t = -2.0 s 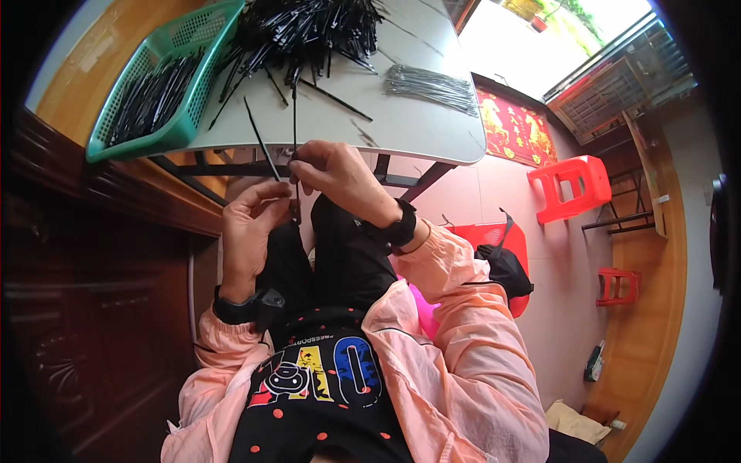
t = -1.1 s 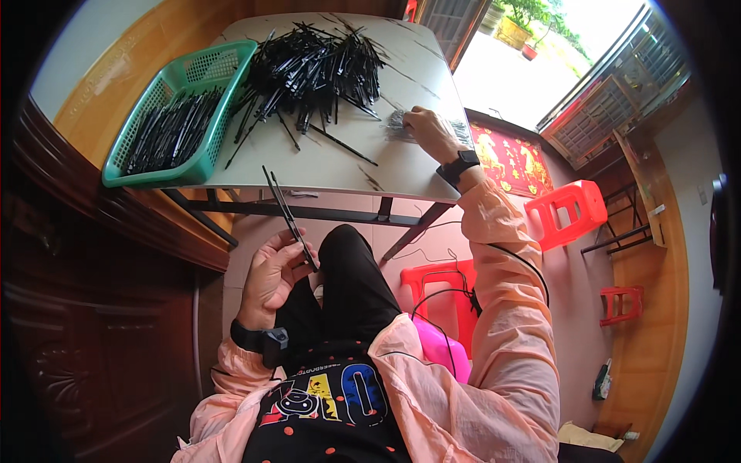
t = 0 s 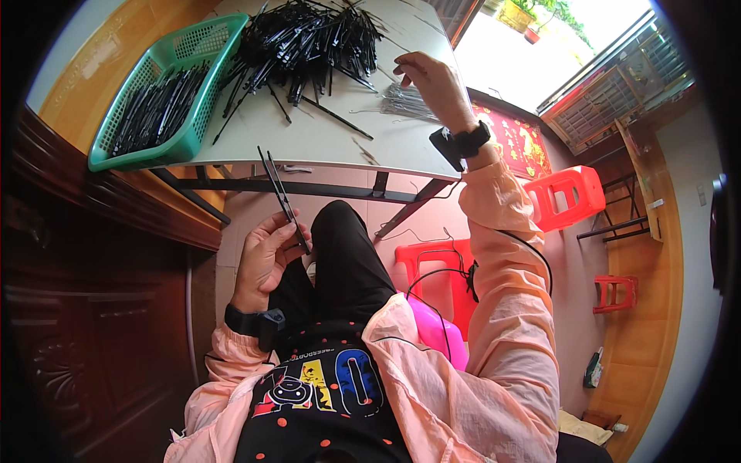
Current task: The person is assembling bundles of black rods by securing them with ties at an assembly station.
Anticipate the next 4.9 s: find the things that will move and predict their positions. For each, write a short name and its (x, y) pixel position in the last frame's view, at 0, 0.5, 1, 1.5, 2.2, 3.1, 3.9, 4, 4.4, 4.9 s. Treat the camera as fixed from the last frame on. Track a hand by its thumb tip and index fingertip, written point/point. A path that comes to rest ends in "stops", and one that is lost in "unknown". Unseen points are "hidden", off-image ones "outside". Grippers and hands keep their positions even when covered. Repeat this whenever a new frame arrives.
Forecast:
black hinged rod: (285, 204) (285, 205) (284, 206) (283, 213) (296, 212) (299, 215) (285, 205) (278, 209) (318, 240) (312, 232)
thin silver wire: (394, 79) (406, 53) (394, 85) (315, 239) (318, 247) (322, 244) (311, 243) (317, 239) (331, 235) (327, 237)
right hand: (405, 66)/(401, 63) (421, 65)/(415, 61) (413, 74)/(401, 64) (324, 244)/(319, 240) (323, 251)/(317, 247) (324, 247)/(324, 238) (328, 245)/(325, 238) (338, 238)/(335, 230) (359, 213)/(356, 212) (370, 205)/(360, 211)

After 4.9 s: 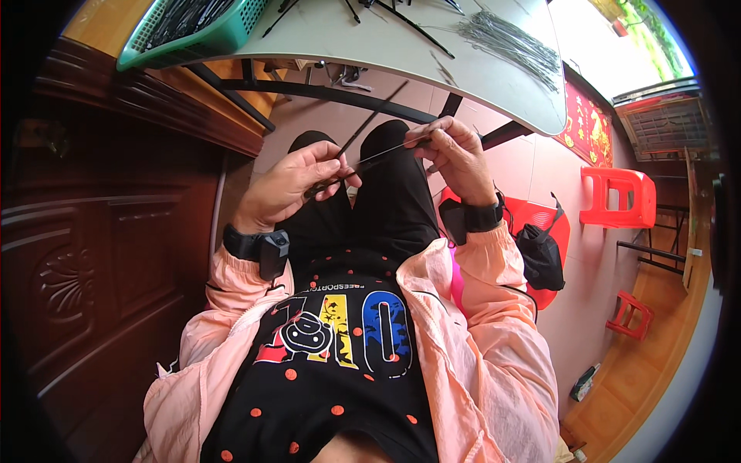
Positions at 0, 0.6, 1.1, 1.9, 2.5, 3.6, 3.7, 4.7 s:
black hinged rod: (366, 145) (378, 152) (382, 146) (375, 141) (185, 5) hidden hidden hidden
left hand: (339, 170)/(347, 164) (353, 172)/(365, 165) (354, 170)/(362, 165) (350, 168)/(356, 160) (179, 25)/(182, 13) outside outside outside
right hand: (439, 129)/(426, 133) (435, 131)/(423, 133) (429, 129)/(418, 130) (423, 134)/(414, 119) (430, 136)/(417, 120) (306, 207)/(297, 200) (286, 209)/(279, 203) (157, 295)/(143, 278)

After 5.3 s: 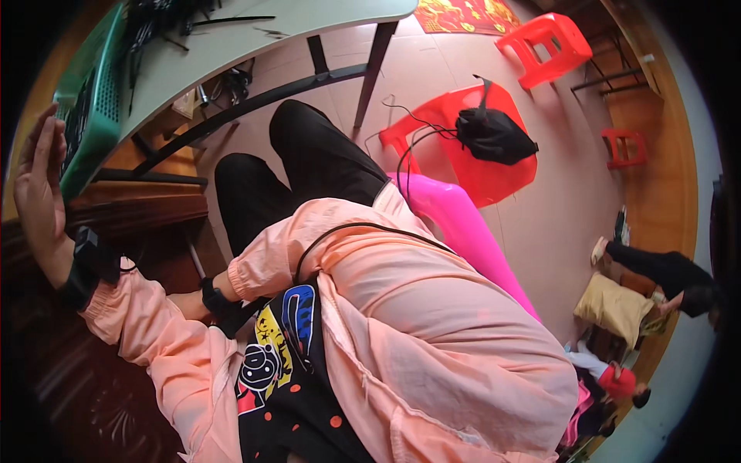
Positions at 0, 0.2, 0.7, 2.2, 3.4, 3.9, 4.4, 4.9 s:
left hand: (44, 137)/(51, 112) (68, 140)/(76, 113) (105, 181)/(108, 159) (197, 150)/(203, 138) (205, 172)/(214, 160) (214, 167)/(222, 156) (215, 162)/(224, 153) (209, 162)/(217, 153)
right hand: (154, 337)/(143, 328) (165, 316)/(157, 311) (225, 252)/(210, 244) (433, 140)/(424, 133) (400, 189)/(388, 197) (507, 254)/(495, 250) (433, 346)/(431, 355) (479, 231)/(490, 229)

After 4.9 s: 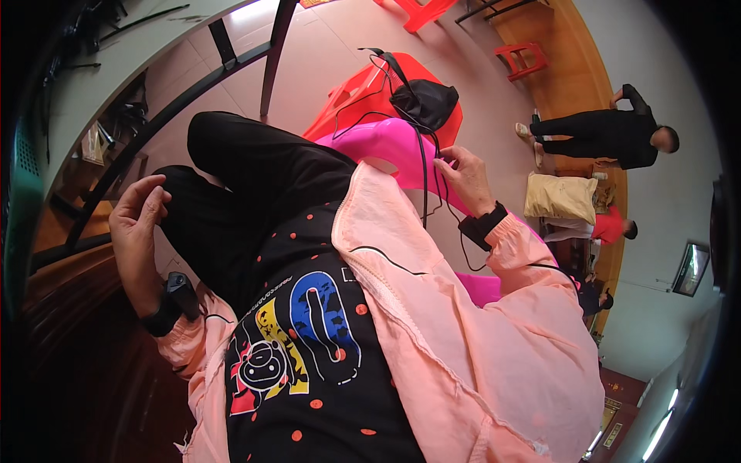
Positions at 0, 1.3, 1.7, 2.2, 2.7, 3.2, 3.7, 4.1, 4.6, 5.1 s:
black hinged rod: (145, 20) (145, 20) (145, 20) (145, 20) (145, 20) (137, 27) (133, 75) (158, 119) (182, 112) (169, 130)
left hand: (158, 188)/(163, 175) (144, 200)/(146, 189) (93, 159)/(95, 146) (135, 107)/(140, 99) (134, 108)/(138, 99) (106, 113)/(95, 108) (104, 116)/(113, 114) (121, 129)/(147, 108) (171, 161)/(204, 140) (199, 169)/(205, 158)
right hand: (437, 160)/(444, 156) (413, 113)/(409, 118) outside outside outside (150, 25)/(155, 20) (188, 49)/(180, 47) (216, 64)/(200, 61) (217, 88)/(192, 90) outside

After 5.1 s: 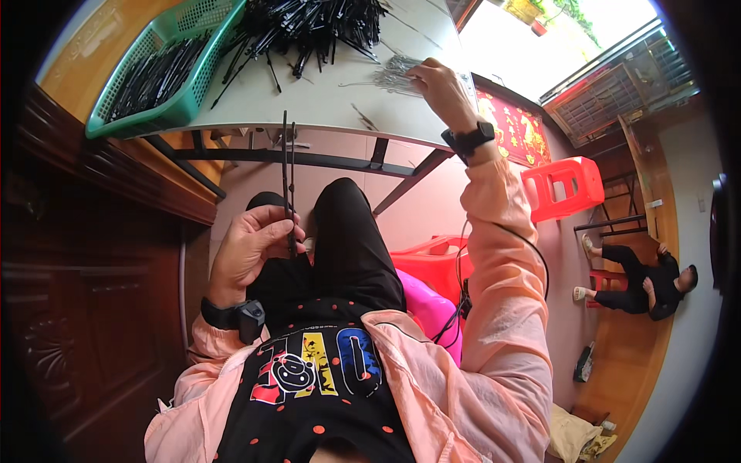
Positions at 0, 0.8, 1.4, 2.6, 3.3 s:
thin silver wire: (408, 76) (346, 89) (310, 220) stops
left hand: (287, 224)/(296, 221) (278, 211)/(282, 201) (277, 204)/(285, 194) (286, 209)/(294, 197) (293, 217)/(297, 195)
right hand: (413, 82)/(409, 79) (364, 102)/(356, 96) (323, 224)/(318, 224) (320, 225)/(316, 219) (323, 224)/(319, 214)

